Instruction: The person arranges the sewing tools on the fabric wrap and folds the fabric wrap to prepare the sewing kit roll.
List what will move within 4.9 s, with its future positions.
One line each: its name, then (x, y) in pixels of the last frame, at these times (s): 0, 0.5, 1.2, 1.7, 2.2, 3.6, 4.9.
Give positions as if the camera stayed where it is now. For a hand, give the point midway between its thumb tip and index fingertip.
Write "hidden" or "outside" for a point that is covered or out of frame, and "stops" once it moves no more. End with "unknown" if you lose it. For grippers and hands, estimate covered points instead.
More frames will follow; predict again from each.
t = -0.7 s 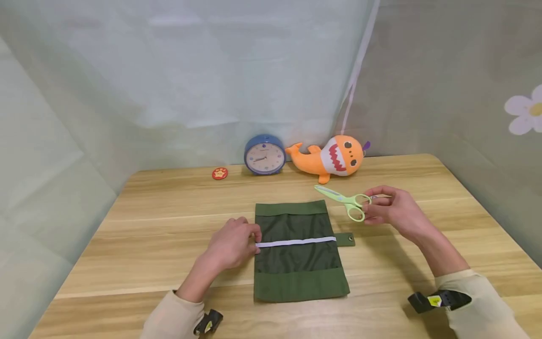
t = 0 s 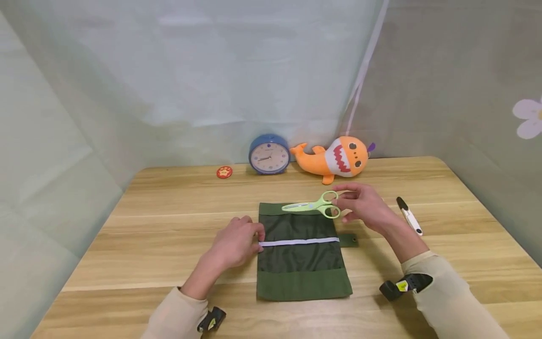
light green scissors: (315, 205) (298, 215) (287, 217) (272, 221) (265, 230) (265, 238) (267, 250)
left hand: (252, 248) (252, 248) (251, 249) (250, 249) (250, 249) (250, 247) (265, 242)
right hand: (323, 197) (300, 199) (286, 200) (265, 202) (259, 206) (263, 222) (340, 183)

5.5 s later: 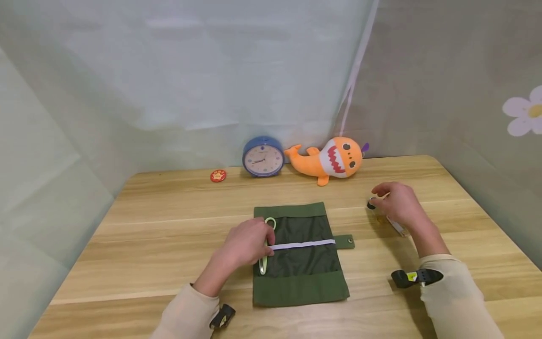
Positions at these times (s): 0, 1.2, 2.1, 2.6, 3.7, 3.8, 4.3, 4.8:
black thread spool: (373, 203) (360, 199) (320, 190) (296, 205) (284, 231) (283, 231) (281, 234) (280, 238)
right hand: (363, 197) (352, 197) (313, 189) (287, 204) (274, 228) (274, 229) (271, 232) (269, 236)

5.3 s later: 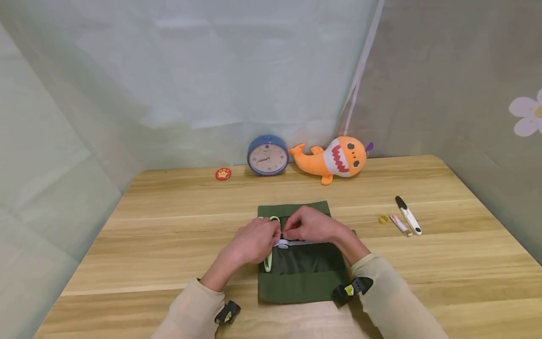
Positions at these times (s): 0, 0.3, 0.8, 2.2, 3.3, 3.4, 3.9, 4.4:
left hand: (266, 242) (265, 242) (266, 250) (266, 249) (269, 245) (270, 242) (287, 238) (285, 245)
right hand: (275, 239) (276, 248) (277, 247) (276, 248) (335, 199) (355, 195) (407, 217) (404, 226)

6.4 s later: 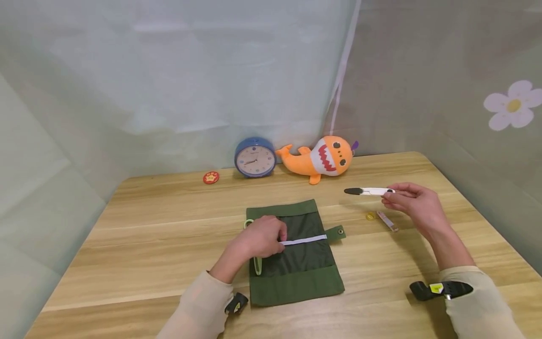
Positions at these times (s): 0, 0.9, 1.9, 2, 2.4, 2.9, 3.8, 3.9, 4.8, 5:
white thread snips with black cap: (370, 191) (317, 200) (294, 214) (293, 215) (290, 221) (288, 229) (286, 239) (286, 240) (287, 244) (287, 244)
right hand: (378, 192) (323, 188) (290, 197) (289, 197) (284, 202) (279, 207) (274, 218) (274, 219) stops

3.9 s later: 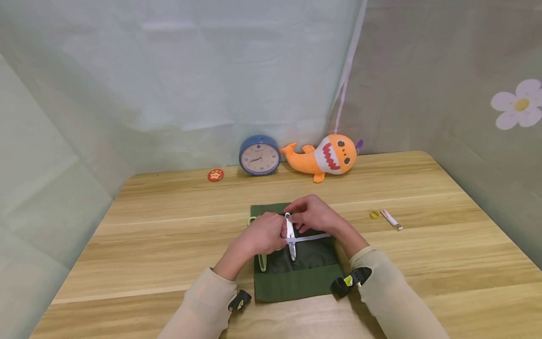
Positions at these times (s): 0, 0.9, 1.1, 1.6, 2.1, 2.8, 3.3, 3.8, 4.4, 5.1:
white thread snips with black cap: (290, 237) (292, 242) (292, 242) (291, 244) (292, 244) (295, 250) stops
left hand: (274, 243) (274, 242) (274, 242) (274, 242) (273, 242) (274, 236) (289, 225) (294, 232) (292, 238) (292, 241)
right hand: (278, 217) (278, 221) (278, 221) (279, 223) (279, 222) (316, 202) (366, 199) (384, 208) (388, 221) (387, 225)

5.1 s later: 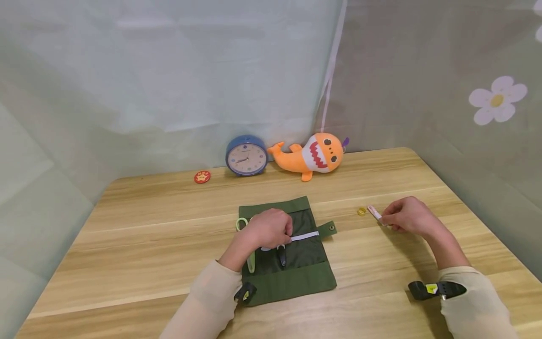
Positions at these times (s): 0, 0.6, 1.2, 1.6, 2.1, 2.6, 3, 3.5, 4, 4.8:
gold thimble ring: (362, 211) (362, 211) (362, 212) (355, 205) (316, 203) (295, 224) (294, 231) (294, 232) hidden hidden
right hand: (374, 222) (364, 211) (352, 213) (346, 206) (308, 205) (288, 226) (287, 233) (286, 232) (285, 233) (285, 241)

